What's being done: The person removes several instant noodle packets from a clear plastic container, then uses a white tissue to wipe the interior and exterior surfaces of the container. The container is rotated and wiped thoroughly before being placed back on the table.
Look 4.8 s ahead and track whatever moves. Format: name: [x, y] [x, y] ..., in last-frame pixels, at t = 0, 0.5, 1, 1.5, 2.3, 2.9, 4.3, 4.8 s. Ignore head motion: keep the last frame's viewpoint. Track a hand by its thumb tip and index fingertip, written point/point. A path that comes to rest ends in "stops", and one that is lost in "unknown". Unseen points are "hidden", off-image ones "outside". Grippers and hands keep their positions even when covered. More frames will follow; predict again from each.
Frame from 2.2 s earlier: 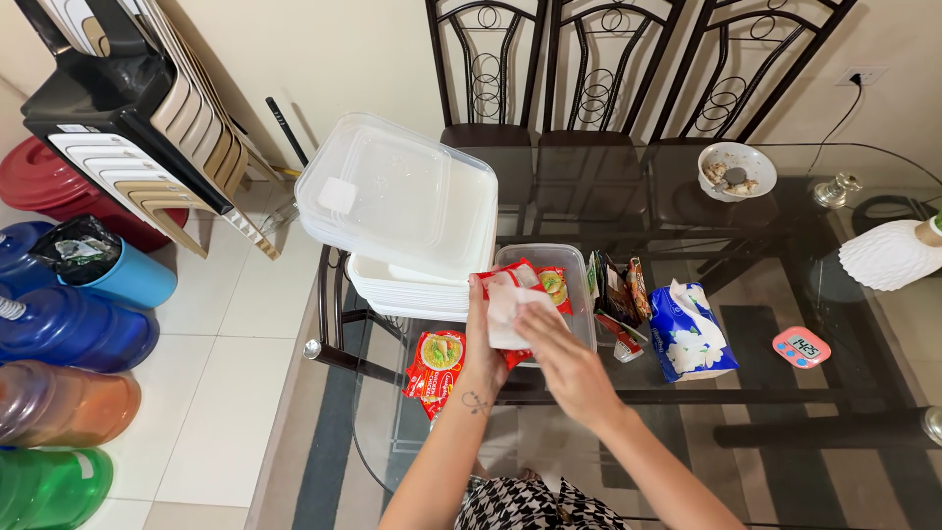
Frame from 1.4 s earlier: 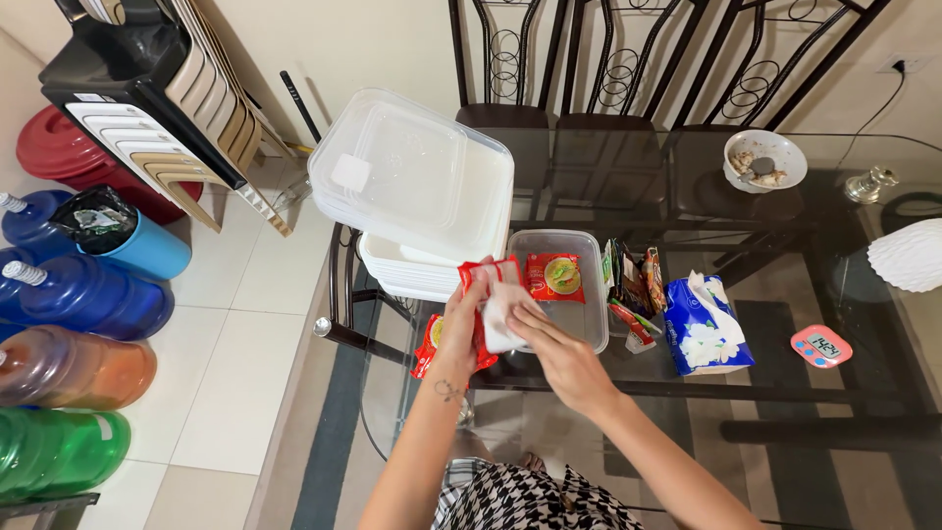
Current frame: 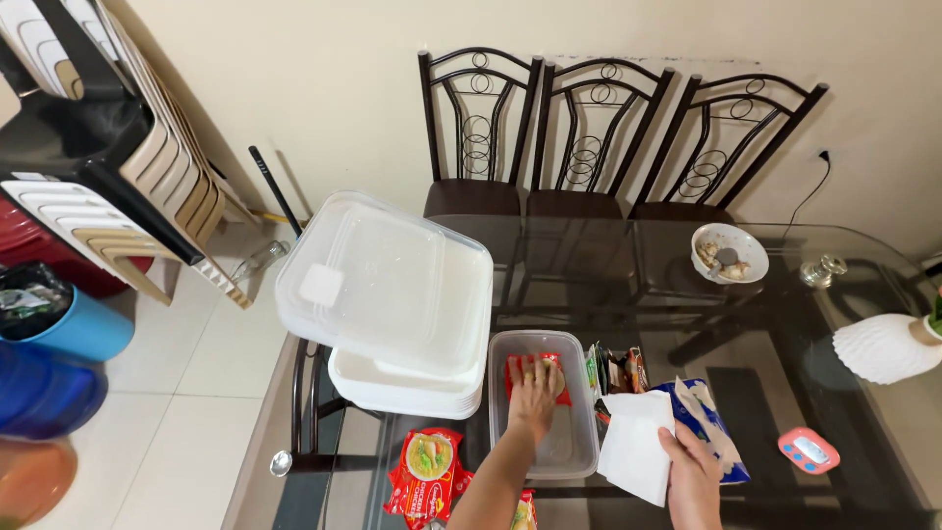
white tissue: [637, 445] [625, 386] [528, 458] [539, 473] [547, 419] [564, 425] [581, 443] [597, 474]
red instant noodle packet: [537, 378] [556, 411] [558, 419] [534, 429] [548, 466] [548, 484] outside outside
left hand: [548, 403]/[552, 359] [564, 436]/[535, 388] [498, 378]/[571, 386] [476, 394]/[539, 383] [498, 392]/[552, 391] [492, 401]/[542, 386] outside/[518, 513] [509, 463]/[491, 456]
right hand: [665, 432]/[662, 422] [655, 377]/[649, 364] [547, 481]/[530, 449] [552, 510]/[529, 475] [572, 472]/[561, 434] [555, 480]/[533, 448] [596, 425]/[577, 404] [551, 479]/[537, 449]

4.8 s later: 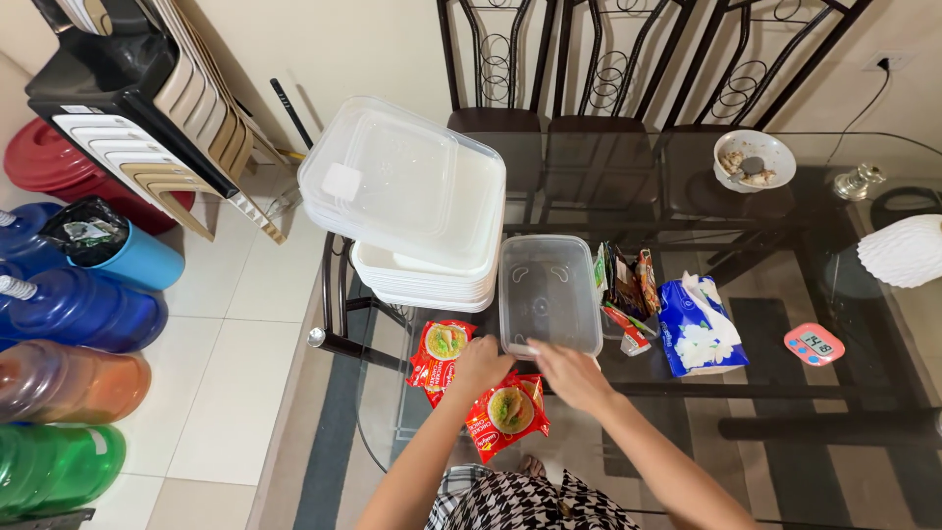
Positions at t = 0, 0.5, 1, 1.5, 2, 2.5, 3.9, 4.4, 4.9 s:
clear plastic container: [549, 296] [542, 270] [553, 278] [564, 254] [580, 270] [567, 274] [540, 260] [554, 235] [553, 264]
white tissue: [586, 358] [555, 293] [540, 395] [493, 246] [533, 328] hidden [542, 298] [531, 292] [520, 309]
left hand: [509, 357]/[493, 354] [521, 276]/[504, 259] [475, 260]/[465, 251] [495, 248]/[475, 245] [511, 254]/[492, 232] [513, 256]/[484, 227] [494, 277]/[483, 254] [495, 268]/[487, 236] [477, 285]/[469, 257]
right hand: [545, 363]/[533, 341] [556, 296]/[554, 281] [519, 352]/[497, 341] [522, 270]/[502, 260] [528, 322]/[512, 312] [539, 338]/[531, 332] [574, 338]/[545, 308] [565, 326]/[537, 300] [555, 328]/[524, 311]

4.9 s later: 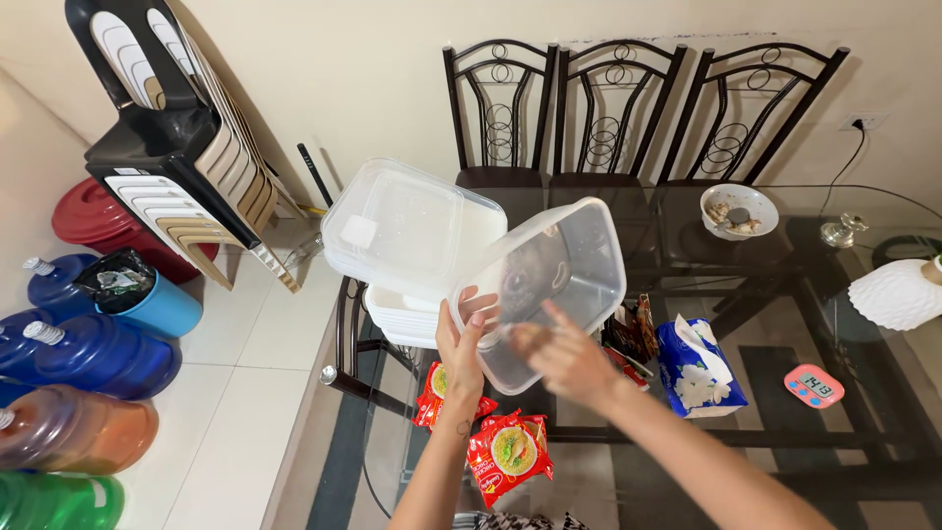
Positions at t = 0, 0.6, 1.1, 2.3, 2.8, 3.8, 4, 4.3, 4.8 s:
clear plastic container: [542, 290] [537, 307] [558, 306] [547, 298] [549, 304] [549, 309] [554, 311] [556, 303] [549, 304]
white tissue: [515, 337] [546, 311] [664, 294] [555, 305] [551, 274] [563, 265] [610, 240] [558, 265] [615, 286]
left hand: [476, 312]/[469, 289] [477, 309]/[474, 288] [469, 281]/[488, 294] [464, 272]/[496, 324] [483, 281]/[505, 328] [473, 280]/[499, 335] [491, 277]/[507, 336] [498, 268]/[507, 324] [454, 290]/[458, 333]
right hand: [548, 356]/[519, 339] [575, 354]/[546, 326] [655, 342]/[654, 309] [569, 324]/[563, 309] [550, 311]/[546, 295] [573, 306]/[568, 277] [604, 269]/[604, 245] [568, 314]/[565, 280] [621, 273]/[605, 273]

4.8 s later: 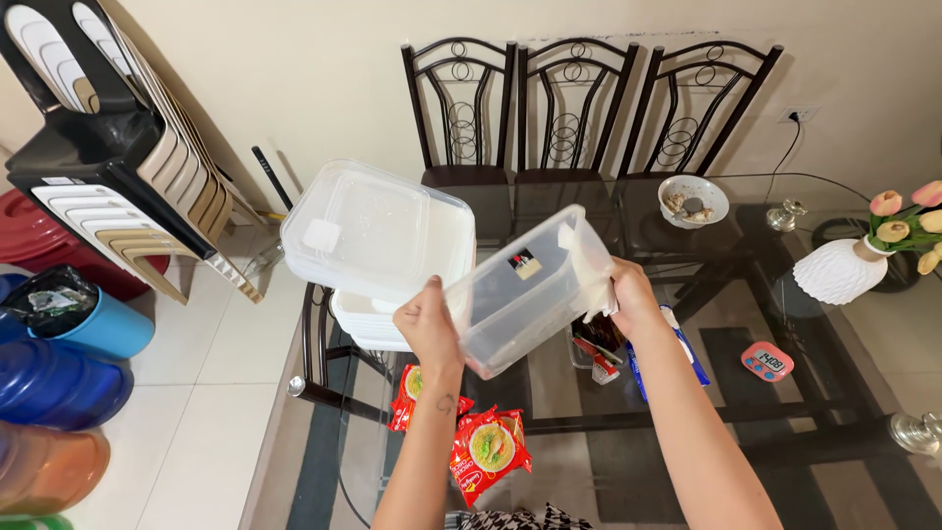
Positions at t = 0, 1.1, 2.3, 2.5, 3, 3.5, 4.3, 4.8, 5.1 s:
clear plastic container: [527, 291] [509, 320] [518, 304] [512, 318] [522, 316] [505, 276] [550, 271] [540, 290] [515, 269]
white tissue: [589, 272] [531, 282] [544, 312] [550, 273] [553, 250] [514, 255] [643, 238] [590, 246] [545, 253]
left hand: [433, 281]/[438, 324] [465, 273]/[491, 318] [467, 274]/[487, 322] [468, 277]/[484, 333] [423, 282]/[446, 307] [396, 277]/[422, 282] [453, 253]/[461, 241] [464, 271]/[470, 317] [435, 257]/[452, 305]
right hand: [595, 260]/[579, 260] [546, 302]/[537, 291] [515, 345]/[504, 315] [548, 302]/[543, 275] [562, 291]/[545, 258] [538, 320]/[512, 283] [651, 268]/[659, 243] [602, 270]/[603, 255] [565, 280]/[562, 268]

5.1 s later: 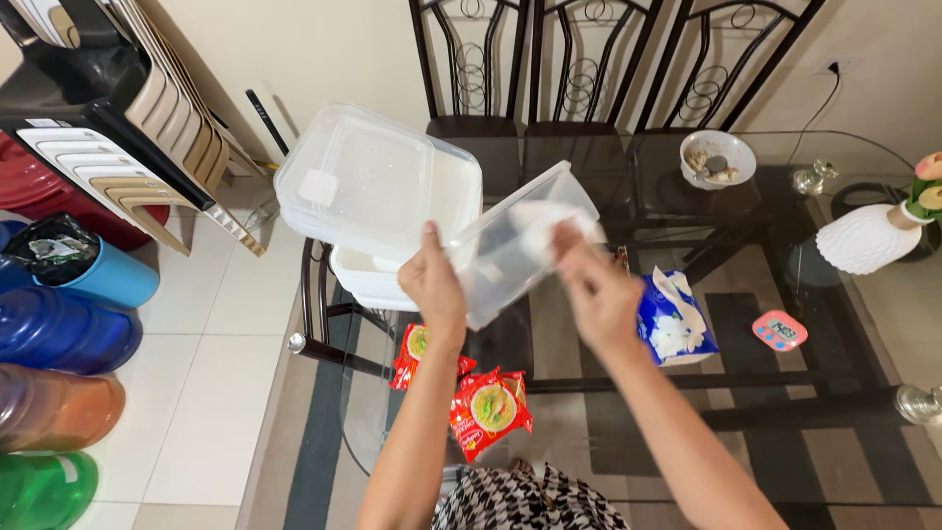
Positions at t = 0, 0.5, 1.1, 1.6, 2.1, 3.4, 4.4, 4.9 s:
clear plastic container: [518, 246] [522, 271] [521, 266] [538, 254] [532, 275] [520, 237] [584, 230] [510, 299]
white tissue: [551, 230] [573, 212] [547, 235] [526, 269] [595, 232] [569, 220] [673, 191] [557, 254]
left hand: [432, 231]/[450, 283] [448, 243]/[453, 294] [471, 242]/[478, 281] [476, 230]/[492, 259] [464, 239]/[477, 294] [411, 251]/[446, 247] [482, 246]/[502, 247] [524, 235]/[531, 268]
right hand: [571, 259]/[569, 246] [574, 233]/[578, 221] [550, 260]/[549, 248] [533, 289]/[531, 273] [596, 253]/[595, 243] [573, 247]/[556, 219] [674, 197]/[664, 185] [546, 286]/[549, 268]

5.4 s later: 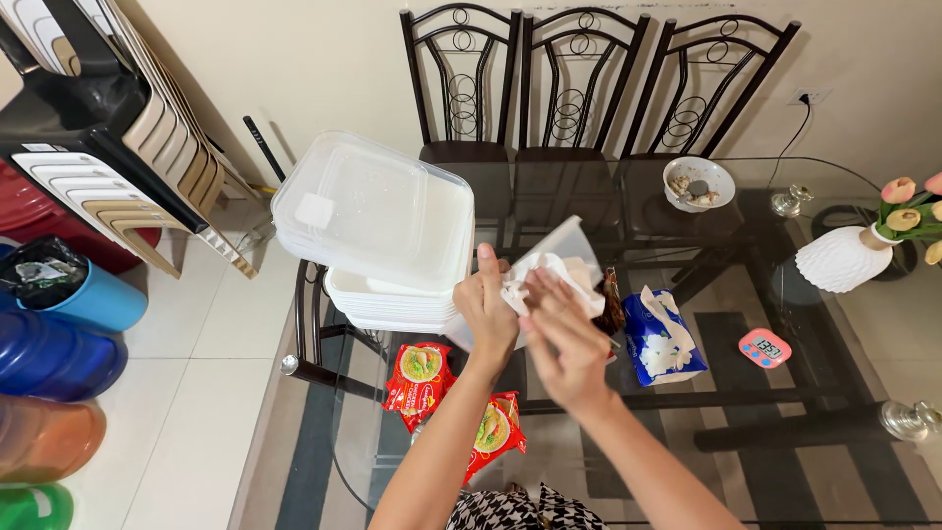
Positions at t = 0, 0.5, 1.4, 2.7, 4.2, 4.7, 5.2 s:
clear plastic container: [533, 283] [547, 277] [549, 218] [576, 236] [562, 220] [542, 257] [534, 264]
white tissue: [548, 283] [594, 260] [605, 254] [508, 281] [487, 282] [571, 254] [535, 275]
left hand: [485, 248]/[517, 283] [465, 231]/[468, 292] [481, 257]/[466, 239] [480, 260]/[482, 218] [450, 260]/[455, 214] [485, 265]/[464, 235] [486, 268]/[461, 237]
right hand: [530, 322]/[529, 307] [612, 267]/[601, 257] [603, 267]/[613, 253] [518, 299]/[500, 284] [495, 320]/[471, 296] [564, 283]/[547, 260] [538, 296]/[533, 282]

